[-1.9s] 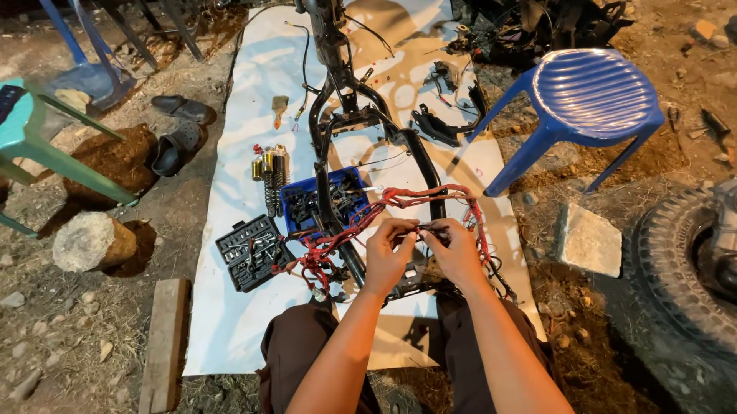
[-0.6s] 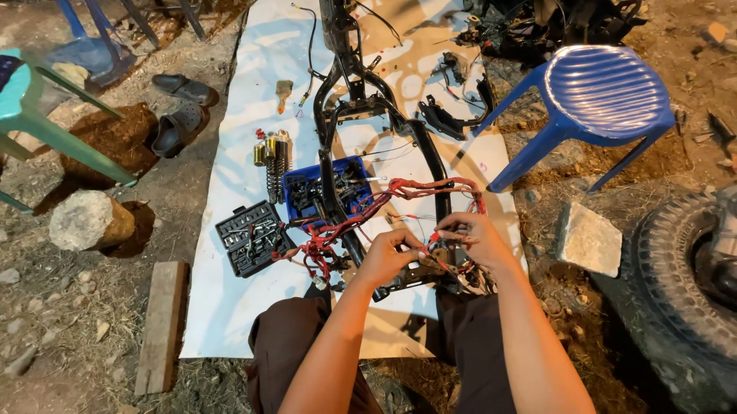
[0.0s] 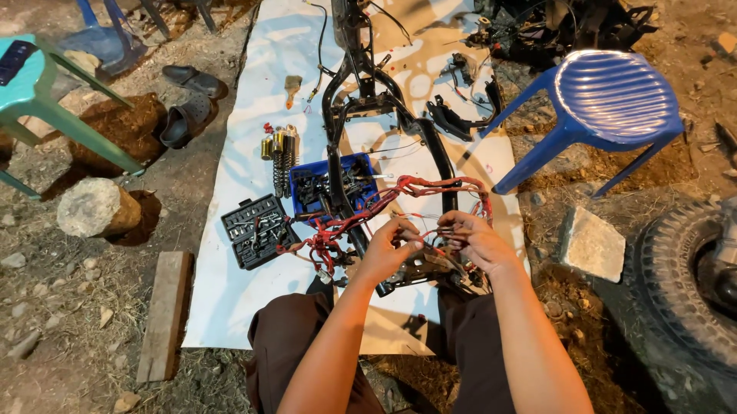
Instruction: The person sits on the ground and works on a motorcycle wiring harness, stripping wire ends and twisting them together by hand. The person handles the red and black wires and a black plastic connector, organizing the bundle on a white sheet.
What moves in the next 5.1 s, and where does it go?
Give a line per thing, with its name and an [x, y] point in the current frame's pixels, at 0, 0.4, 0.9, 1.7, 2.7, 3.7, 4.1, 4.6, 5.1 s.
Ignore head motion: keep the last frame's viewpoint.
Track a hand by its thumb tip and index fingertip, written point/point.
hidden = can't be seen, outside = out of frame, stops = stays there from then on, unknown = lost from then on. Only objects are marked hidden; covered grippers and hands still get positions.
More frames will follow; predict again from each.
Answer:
left hand: [422, 245]/[415, 235] [413, 233]/[414, 239] [429, 249]/[427, 256] [429, 228]/[422, 240] [404, 212]/[409, 226] [407, 213]/[403, 227] [419, 226]/[417, 240] [428, 230]/[421, 242] [435, 242]/[425, 247]
right hand: [449, 233]/[442, 224] [443, 238]/[438, 229] [447, 244]/[449, 229] [445, 246]/[452, 221] [429, 264]/[439, 254] [424, 270]/[429, 254] [447, 234]/[440, 231] [453, 235]/[451, 239] [455, 236]/[457, 236]

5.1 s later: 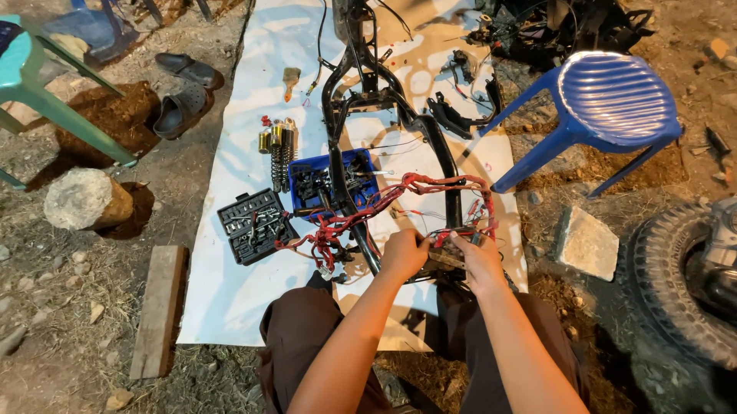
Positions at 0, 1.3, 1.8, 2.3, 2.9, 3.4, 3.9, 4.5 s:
left hand: [433, 239]/[422, 245] [422, 224]/[412, 234] [422, 227]/[422, 240] [431, 236]/[423, 246] [428, 243]/[427, 244] [429, 242]/[423, 242] [407, 219]/[409, 221] [412, 221]/[416, 219]
right hand: [452, 234]/[454, 234] [434, 254]/[436, 246] [445, 235]/[445, 228] [459, 228]/[457, 230] [478, 230]/[464, 227] [470, 233]/[462, 235] [431, 265]/[421, 251] [448, 233]/[448, 232]

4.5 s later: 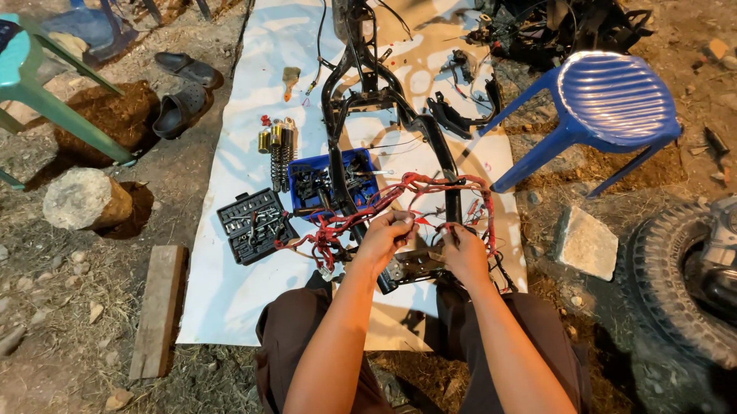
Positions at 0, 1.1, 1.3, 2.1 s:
left hand: [407, 219]/[411, 217] [423, 241]/[424, 238] [423, 238]/[422, 235] [427, 243]/[427, 237]
right hand: [443, 231]/[443, 231] [457, 243]/[447, 237] [485, 227]/[480, 225] [445, 235]/[439, 237]

